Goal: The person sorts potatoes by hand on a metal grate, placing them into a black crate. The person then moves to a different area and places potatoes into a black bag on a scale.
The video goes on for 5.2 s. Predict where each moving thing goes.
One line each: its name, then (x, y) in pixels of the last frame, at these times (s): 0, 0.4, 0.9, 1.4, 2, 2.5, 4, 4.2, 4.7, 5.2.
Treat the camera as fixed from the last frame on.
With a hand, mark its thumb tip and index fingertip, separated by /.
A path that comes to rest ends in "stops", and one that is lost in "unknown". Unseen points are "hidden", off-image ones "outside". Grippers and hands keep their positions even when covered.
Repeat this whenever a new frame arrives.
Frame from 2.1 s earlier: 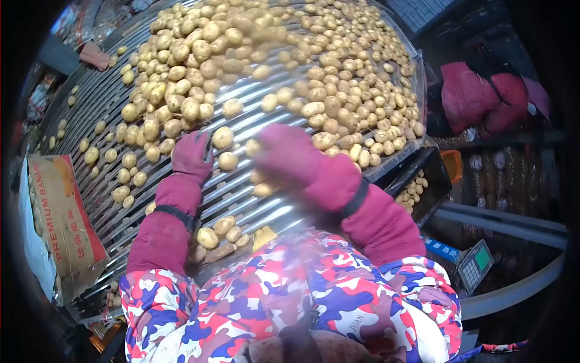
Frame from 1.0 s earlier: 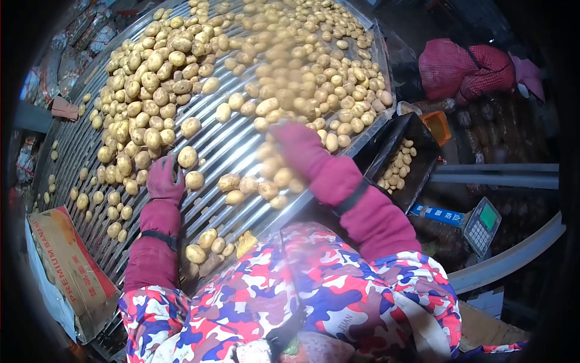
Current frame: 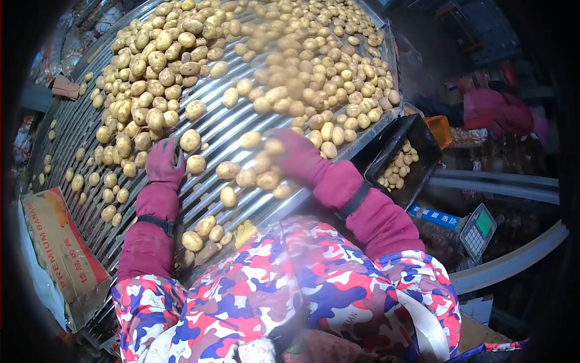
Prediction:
right hand: (277, 158)/(270, 136) (401, 138)/(412, 116) (270, 178)/(255, 163) (389, 139)/(398, 126) (312, 98)/(319, 77) (271, 136)/(263, 118) (171, 132)/(166, 117) (199, 100)/(193, 109) (404, 142)/(398, 131) (312, 87)/(314, 71)

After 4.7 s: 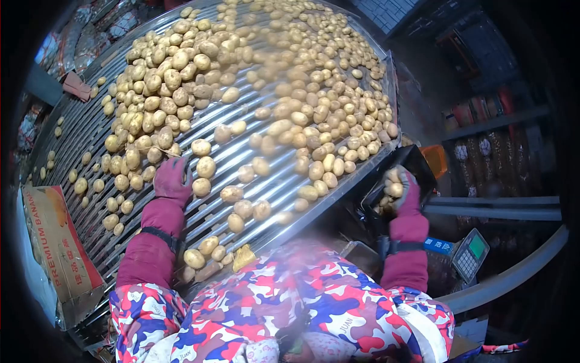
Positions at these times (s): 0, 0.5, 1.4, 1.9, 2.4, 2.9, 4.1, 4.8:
round pale potato: (206, 167) (206, 167) (206, 167) (224, 164) (247, 161) (302, 168) hidden hidden
small round potato: (201, 187) (201, 187) (201, 187) (201, 187) (217, 196) (292, 195) hidden hidden
left hand: (189, 172)/(186, 157) (188, 171)/(184, 157) (187, 171)/(183, 160) (189, 174)/(183, 168) (212, 171)/(210, 160) (279, 180)/(277, 161) (195, 187)/(195, 166) (214, 232)/(204, 200)
right hand: (400, 173)/(395, 163) (318, 121)/(320, 105) (190, 153)/(191, 136) (191, 167)/(185, 160) (249, 170)/(241, 153) (305, 196)/(304, 162) (399, 226)/(395, 224) (312, 188)/(315, 170)

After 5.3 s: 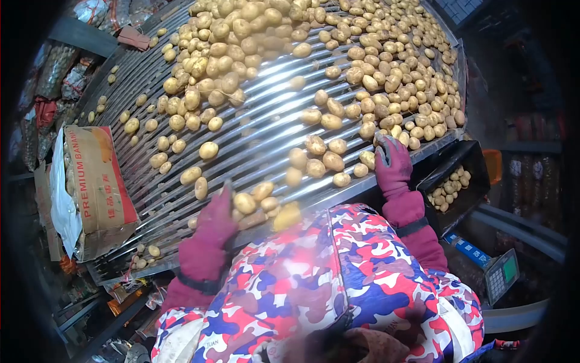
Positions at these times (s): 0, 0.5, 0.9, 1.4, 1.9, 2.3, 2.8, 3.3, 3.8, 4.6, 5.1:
oblong pale potato: (190, 175) (196, 172) (213, 164) (265, 136) (262, 137) (271, 134) hidden hidden hidden hidden hidden
small oval potato: (201, 188) (214, 188) (226, 187) (250, 185) stops
large oval potato: (244, 203) (280, 185) stops
left hand: (235, 221)/(227, 182) (209, 181)/(187, 152) (215, 176)/(202, 151) (251, 151)/(243, 131) (251, 151)/(243, 135) (249, 151)/(244, 135) (254, 152)/(251, 138) stops
right hand: (378, 154)/(382, 137) (378, 153)/(383, 136) (378, 153)/(383, 138) (325, 157)/(317, 137) (275, 146)/(278, 129) (282, 141)/(279, 131) (440, 153)/(449, 140) (370, 144)/(376, 135) (370, 142)/(376, 131) (370, 144)/(374, 129) (298, 96)/(300, 94)

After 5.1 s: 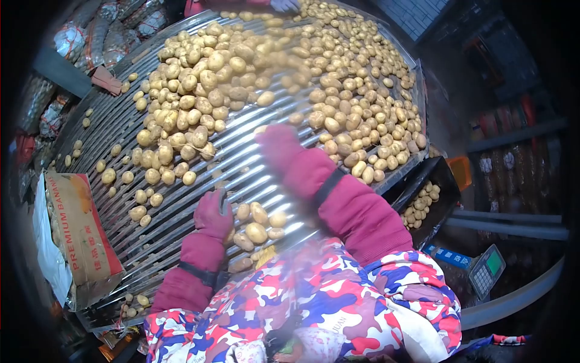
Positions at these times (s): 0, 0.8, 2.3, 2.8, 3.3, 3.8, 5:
right hand: (265, 146)/(266, 144) (422, 196)/(433, 187) (304, 176)/(299, 166) (356, 151)/(356, 143) (344, 178)/(343, 168) (434, 200)/(439, 188) (329, 188)/(325, 169)

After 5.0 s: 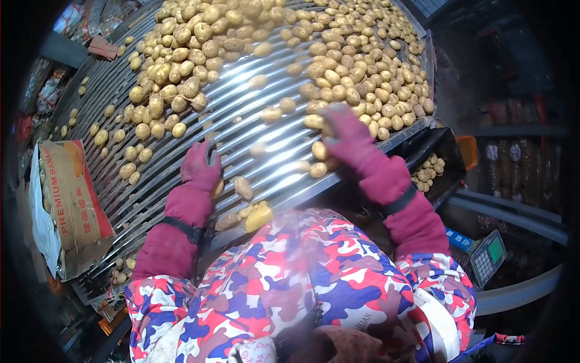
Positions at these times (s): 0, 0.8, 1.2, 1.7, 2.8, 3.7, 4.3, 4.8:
cut yellow potato piece: (258, 216) (258, 216) (258, 216) (258, 216) (320, 163) (284, 168) (288, 169) (305, 165)
left hand: (217, 153)/(211, 142) (218, 154)/(213, 142) (217, 155)/(214, 144) (215, 205)/(209, 171) (293, 116)/(327, 130) (266, 135)/(286, 141) (271, 137)/(288, 143) (290, 165)/(301, 144)
right hand: (326, 138)/(321, 117) (263, 186)/(256, 179) (267, 179)/(263, 172) (380, 141)/(389, 130) (379, 133)/(386, 125) (323, 134)/(325, 127) (312, 143)/(311, 133) (329, 154)/(322, 136)

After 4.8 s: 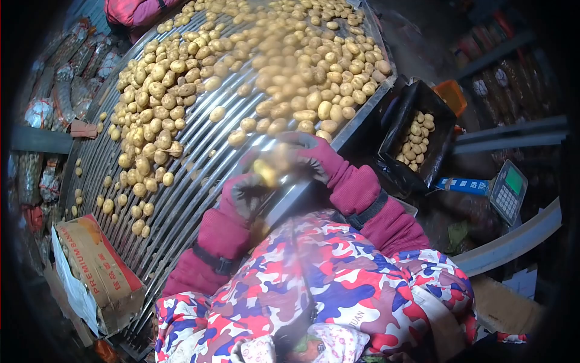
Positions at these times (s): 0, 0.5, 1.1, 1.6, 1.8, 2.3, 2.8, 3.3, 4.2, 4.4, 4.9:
cut yellow potato piece: (265, 172) (293, 172) (375, 200) (392, 220) (397, 224) hidden hidden hidden hidden hidden hidden
left hand: (255, 176)/(262, 154) (289, 186)/(283, 155) (320, 181)/(331, 152) (313, 181)/(328, 153) (311, 181)/(323, 154) (367, 200)/(373, 177) (390, 211)/(401, 191) (390, 208)/(404, 189) (381, 199)/(398, 178) (360, 186)/(376, 162) (314, 183)/(326, 156)
right hand: (290, 153)/(280, 139) (315, 156)/(300, 145) (384, 196)/(379, 180) (391, 221)/(392, 211) (405, 221)/(410, 217) (420, 258)/(437, 253) (435, 263)/(444, 273) (431, 262)/(444, 273) (434, 264)/(446, 273) (431, 263)/(438, 272) (450, 225)/(468, 220)

